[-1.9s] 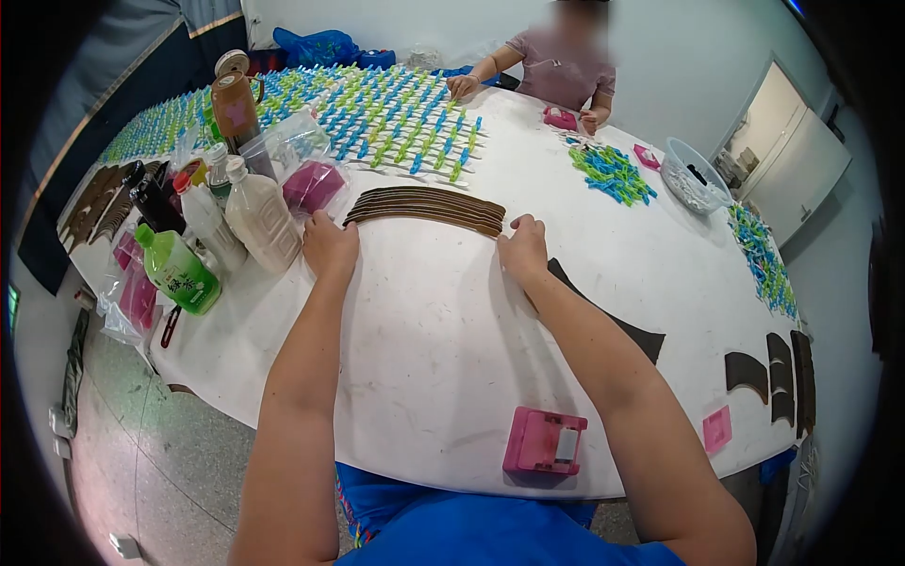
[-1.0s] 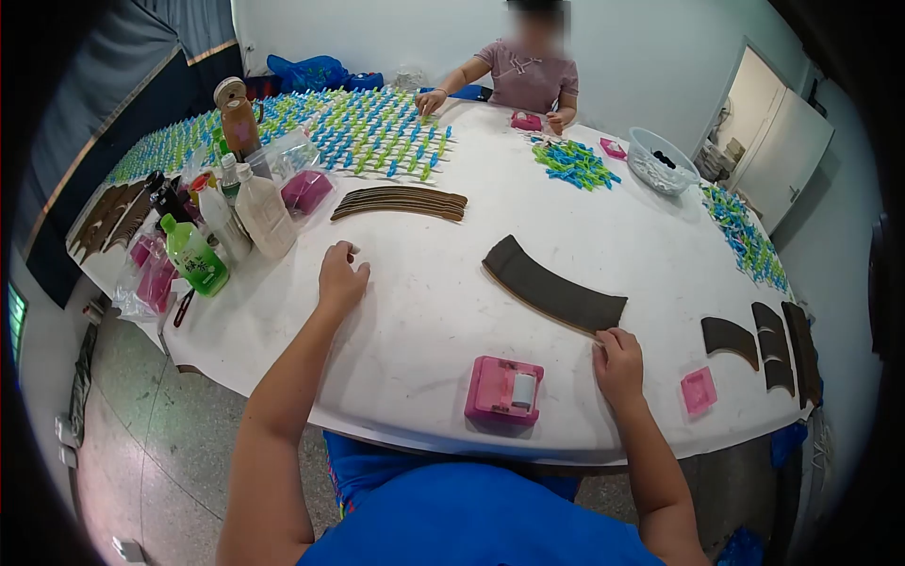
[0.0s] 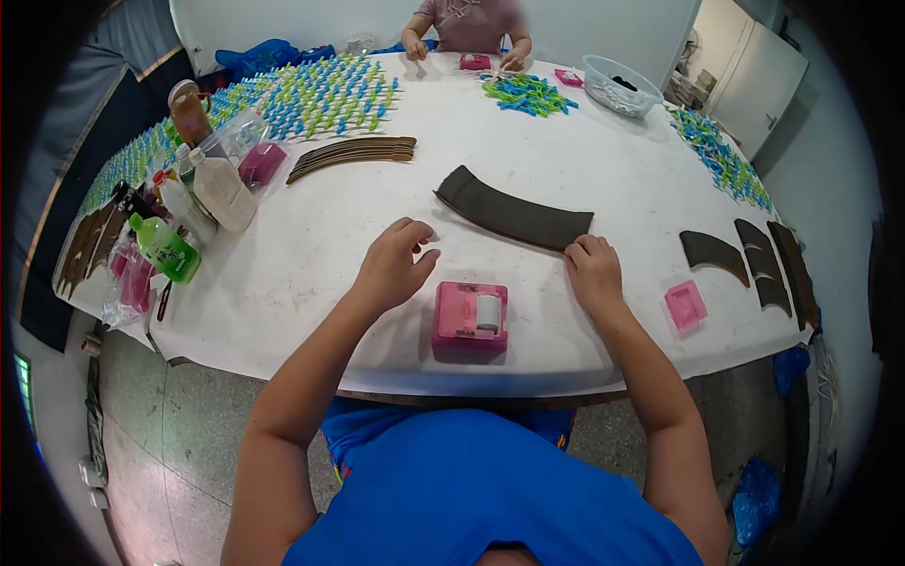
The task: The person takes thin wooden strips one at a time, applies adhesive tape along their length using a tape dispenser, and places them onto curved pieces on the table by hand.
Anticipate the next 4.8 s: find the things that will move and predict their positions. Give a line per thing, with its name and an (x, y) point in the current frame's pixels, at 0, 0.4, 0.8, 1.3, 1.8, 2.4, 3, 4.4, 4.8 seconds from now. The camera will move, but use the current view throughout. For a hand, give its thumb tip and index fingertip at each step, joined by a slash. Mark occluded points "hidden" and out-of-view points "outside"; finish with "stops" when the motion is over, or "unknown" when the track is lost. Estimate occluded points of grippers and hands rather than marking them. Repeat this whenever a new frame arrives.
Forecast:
thin curved brown strip: (495, 236) (498, 235) (473, 241) (411, 212) (433, 206) (391, 287) (465, 305) (562, 257) (470, 222)
left hand: (435, 256)/(430, 242) (462, 253)/(458, 242) (492, 250)/(493, 237) (454, 271)/(460, 269) (469, 280)/(465, 286) (447, 311)/(457, 304) (458, 315)/(471, 305) (475, 284)/(480, 270) (371, 253)/(375, 244)
right hand: (572, 256)/(572, 252) (569, 252)/(572, 250) (546, 256)/(551, 253) (500, 292)/(499, 283) (490, 306)/(493, 298) (515, 309)/(503, 305) (551, 314)/(541, 309) (665, 238)/(664, 230) (611, 257)/(595, 252)

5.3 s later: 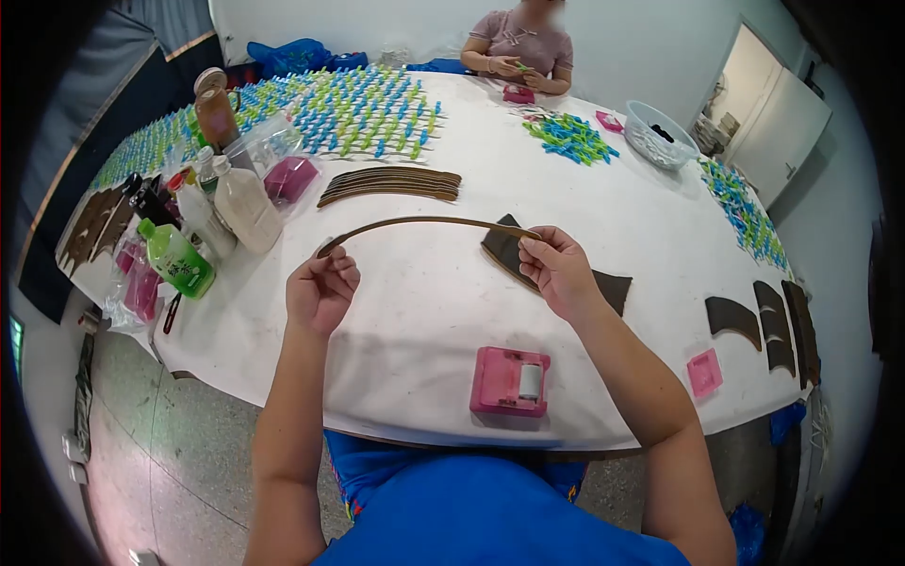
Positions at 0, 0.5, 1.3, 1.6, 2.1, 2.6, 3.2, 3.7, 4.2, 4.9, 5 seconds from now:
thin curved brown strip: (430, 218) (390, 196) stops
left hand: (324, 259)/(330, 244) (330, 223)/(324, 224) (323, 210)/(298, 206) (323, 209)/(299, 208) (323, 209)/(300, 207) (321, 210)/(301, 207) (388, 257)/(376, 243) (461, 257)/(449, 235) (453, 231)/(440, 211) (448, 232)/(438, 217) (444, 237)/(439, 221)
right hand: (528, 239)/(529, 232) (457, 214)/(463, 214) (451, 211)/(455, 209) (449, 210)/(456, 208) (451, 207)/(471, 196) (468, 205)/(478, 191) (605, 320)/(612, 311) (605, 319)/(612, 309) (606, 319)/(612, 309) (603, 321)/(607, 315) (605, 320)/(607, 316)

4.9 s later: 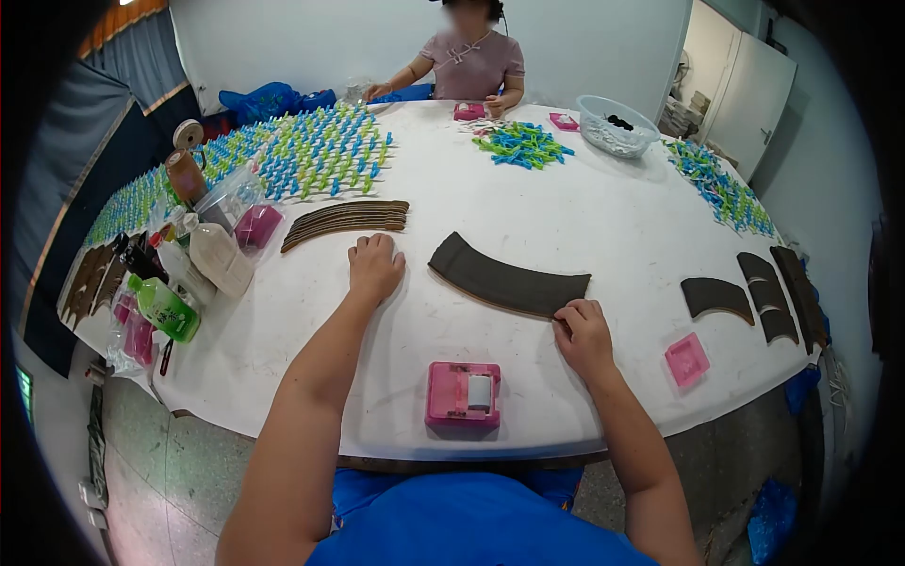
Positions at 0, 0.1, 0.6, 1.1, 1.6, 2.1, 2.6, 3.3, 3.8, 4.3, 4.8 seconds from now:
thin curved brown strip: (488, 303) (488, 303) (491, 305) (399, 335) (393, 301) (416, 296) (389, 369) (482, 385) (557, 374) (562, 329) (456, 294)
left hand: (398, 258)/(389, 245) (395, 262)/(389, 249) (378, 319)/(376, 310) (472, 350)/(464, 346) (441, 369)/(441, 370) (456, 375)/(458, 377) (443, 391)/(455, 385) (449, 389)/(463, 384) (474, 391)/(488, 385) (481, 369)/(485, 357) (361, 337)/(361, 328)
right hand: (559, 323)/(561, 317) (561, 322)/(562, 317) (564, 321)/(568, 318) (511, 342)/(518, 337) (484, 383)/(482, 375) (480, 389)/(477, 378) (509, 390)/(493, 386) (605, 390)/(595, 386) (668, 357)/(660, 349) (681, 279)/(676, 272) (597, 328)/(578, 321)

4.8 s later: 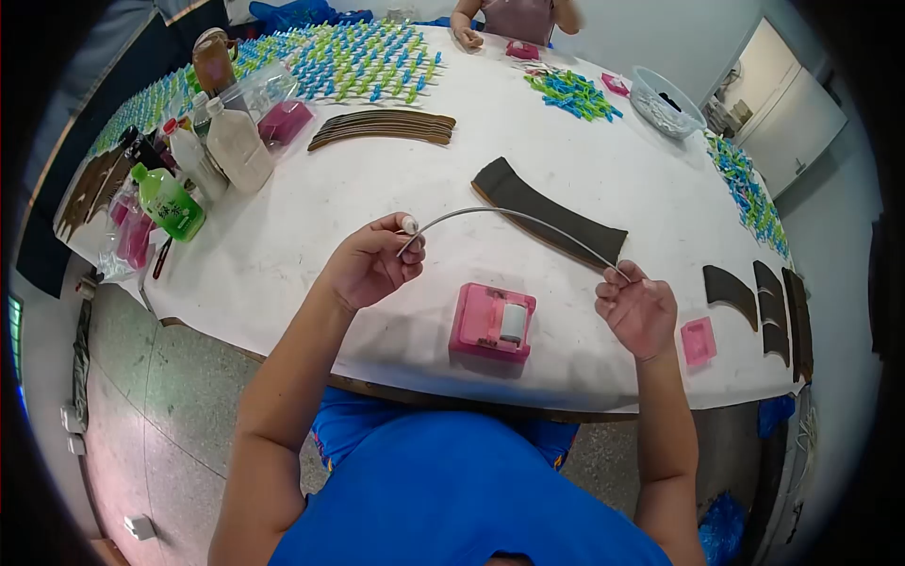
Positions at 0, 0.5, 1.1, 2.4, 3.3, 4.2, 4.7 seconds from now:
thin curved brown strip: (515, 214) (423, 154) (375, 142) stops
left hand: (404, 241)/(406, 230) (324, 187)/(321, 175) (310, 164)/(306, 152) (309, 156)/(293, 148) stops
right hand: (646, 280)/(629, 269) (521, 170)/(522, 166) (444, 153)/(449, 151) (441, 153)/(459, 141) stops

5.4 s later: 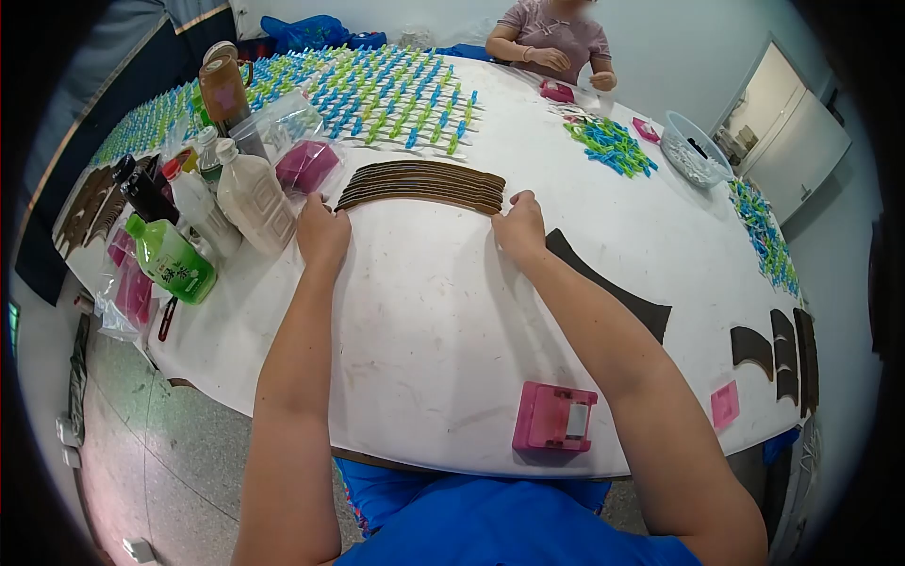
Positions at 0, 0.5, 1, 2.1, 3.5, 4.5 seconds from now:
thin curved brown strip: hidden hidden (583, 320) (519, 330) (484, 374) (569, 401)
left hand: (339, 212)/(323, 200) (339, 212)/(322, 199) (396, 263)/(387, 244) (588, 393)/(590, 391) (546, 415)/(559, 411) (554, 421)/(571, 416)
right hand: (498, 217)/(516, 201) (619, 291)/(618, 296) (646, 357)/(649, 350) (626, 400)/(629, 394) (598, 420)/(589, 414) (674, 421)/(669, 418)

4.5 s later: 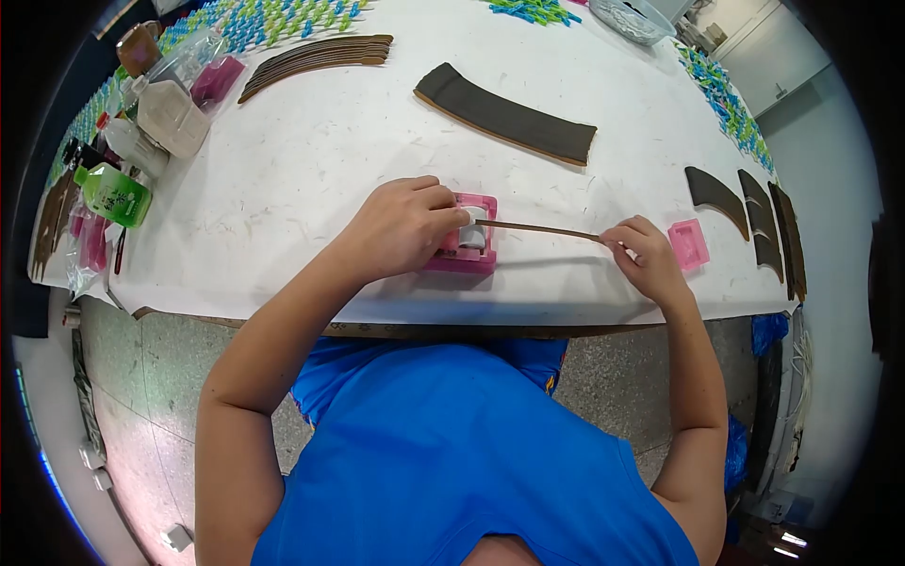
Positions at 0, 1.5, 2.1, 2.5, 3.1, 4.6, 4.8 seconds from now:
thin curved brown strip: (478, 222) (485, 127) (395, 63) (337, 69) (314, 78) stops
left hand: (440, 228)/(458, 219) (360, 156)/(365, 142) (268, 143)/(267, 126) (236, 128)/(235, 115) (245, 117)/(236, 105) (240, 108)/(226, 106) (240, 108)/(226, 106)
right hand: (616, 244)/(607, 239) (612, 206)/(611, 197) (515, 98)/(516, 73) (431, 56)/(432, 52) (384, 74)/(388, 72) (386, 69)/(395, 55) (394, 66)/(399, 53)

